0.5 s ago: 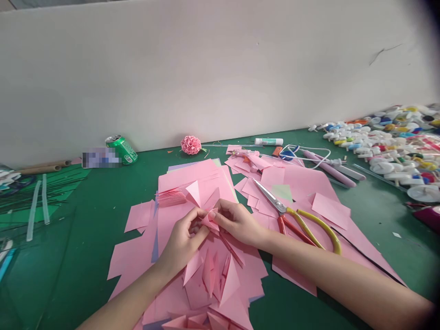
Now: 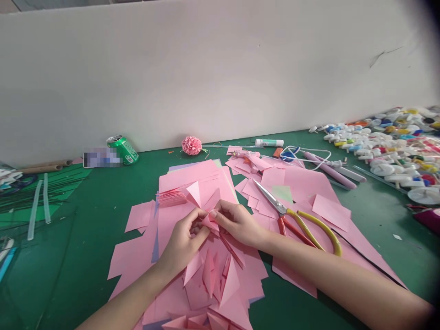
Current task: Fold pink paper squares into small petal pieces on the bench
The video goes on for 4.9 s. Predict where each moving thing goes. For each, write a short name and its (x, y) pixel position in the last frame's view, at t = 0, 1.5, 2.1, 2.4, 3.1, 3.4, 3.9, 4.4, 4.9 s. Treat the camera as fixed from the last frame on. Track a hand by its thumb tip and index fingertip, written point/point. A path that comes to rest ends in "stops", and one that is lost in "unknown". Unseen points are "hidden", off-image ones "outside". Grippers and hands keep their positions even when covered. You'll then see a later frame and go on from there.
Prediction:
left hand: (211, 225)/(214, 221) (210, 218)/(209, 220) (207, 215)/(208, 220) (205, 215)/(206, 221) (205, 214)/(206, 218) (204, 213)/(205, 214) (204, 213)/(205, 217) (206, 216)/(207, 215) (208, 218)/(207, 218)
right hand: (212, 212)/(218, 222) (215, 205)/(219, 219) (209, 217)/(215, 215) (210, 220)/(214, 215) (208, 220)/(210, 214) (209, 218)/(210, 218) (209, 218)/(212, 220) (209, 221)/(213, 222) (213, 221)/(209, 219)

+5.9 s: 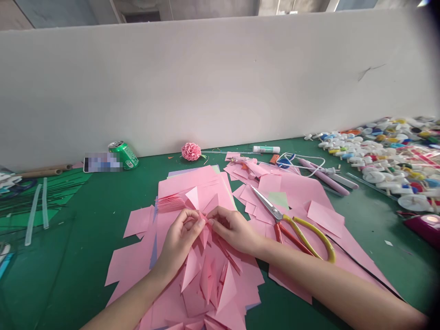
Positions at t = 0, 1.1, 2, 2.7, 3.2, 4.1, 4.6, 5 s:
left hand: (204, 218)/(201, 224) (202, 220)/(204, 216) (205, 220)/(208, 215) (206, 224)/(206, 213) (199, 216)/(205, 215) (205, 225)/(207, 219) (208, 226)/(207, 215) (205, 221)/(204, 215)
right hand: (210, 221)/(208, 223) (208, 222)/(205, 224) (206, 235)/(207, 226) (208, 223)/(207, 224) (209, 219)/(207, 222) (209, 219)/(208, 225) (215, 223)/(209, 219) (214, 222)/(211, 217)

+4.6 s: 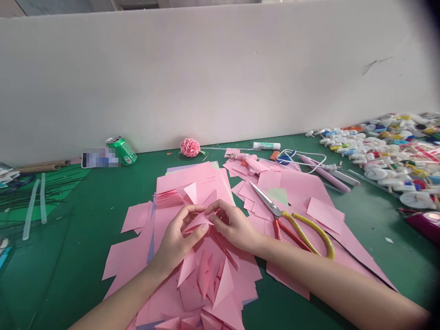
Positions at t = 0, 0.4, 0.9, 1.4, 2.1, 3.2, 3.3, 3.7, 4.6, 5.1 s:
pink paper square with folds: (200, 223) (204, 224) (205, 226) (205, 228) (207, 228) (207, 222) (207, 222) (206, 221) (209, 223) (209, 227)
left hand: (205, 223)/(205, 211) (203, 217)/(202, 211) (205, 218)/(205, 216) (206, 220)/(207, 218) (205, 220)/(207, 219) (206, 218)/(206, 215) (205, 218)/(205, 213) (203, 217)/(204, 213) (206, 220)/(208, 215) (207, 223)/(210, 218)
right hand: (213, 219)/(207, 215) (211, 218)/(209, 213) (213, 219)/(210, 212) (213, 222)/(209, 215) (213, 222)/(207, 215) (212, 216)/(208, 206) (213, 215)/(209, 205) (212, 213)/(210, 205) (214, 209)/(212, 207) (213, 209)/(211, 211)

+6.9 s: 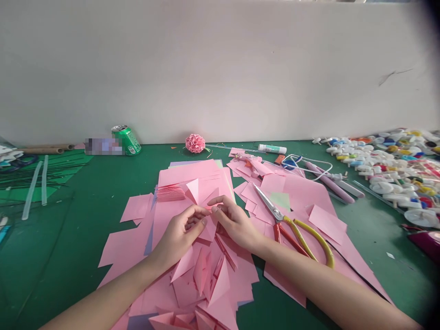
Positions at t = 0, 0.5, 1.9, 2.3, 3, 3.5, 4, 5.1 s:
pink paper square with folds: (209, 225) (209, 227) (209, 228) (209, 226) (207, 212) (206, 219) (209, 220) (203, 214)
left hand: (207, 218)/(211, 215) (209, 219)/(212, 215) (208, 220)/(212, 216) (207, 219)/(209, 215) (207, 215)/(203, 206) (203, 211)/(205, 215) (204, 215)/(201, 220) (197, 208)/(197, 202)

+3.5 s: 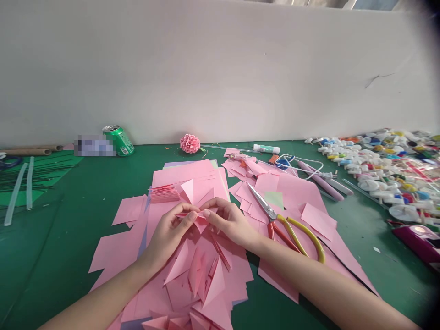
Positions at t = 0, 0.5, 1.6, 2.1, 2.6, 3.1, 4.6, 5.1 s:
left hand: (197, 212)/(200, 216) (198, 216)/(195, 221) (192, 209)/(192, 203) (194, 209)/(202, 207) (200, 216)/(201, 215) (203, 221)/(202, 217) (203, 223)/(203, 224) (203, 222)/(201, 216)
right hand: (203, 214)/(202, 213) (208, 205)/(207, 216) (212, 207)/(209, 206) (217, 216)/(204, 211) (205, 209)/(206, 213) (205, 213)/(205, 212) (207, 214)/(205, 219) (207, 213)/(205, 217)

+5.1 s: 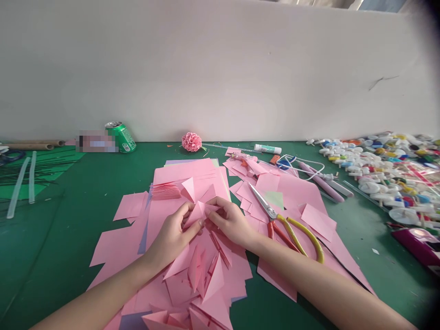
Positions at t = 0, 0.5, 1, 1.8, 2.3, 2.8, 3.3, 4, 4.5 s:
left hand: (203, 219)/(202, 214) (203, 215)/(199, 207) (203, 213)/(196, 200) (199, 211)/(197, 205) (200, 215)/(200, 205) (201, 216)/(202, 216) (202, 218)/(201, 219) (203, 219)/(200, 222) (202, 220)/(198, 224)
right hand: (208, 211)/(206, 215) (207, 208)/(207, 203) (208, 211)/(206, 205) (206, 213)/(203, 207) stops

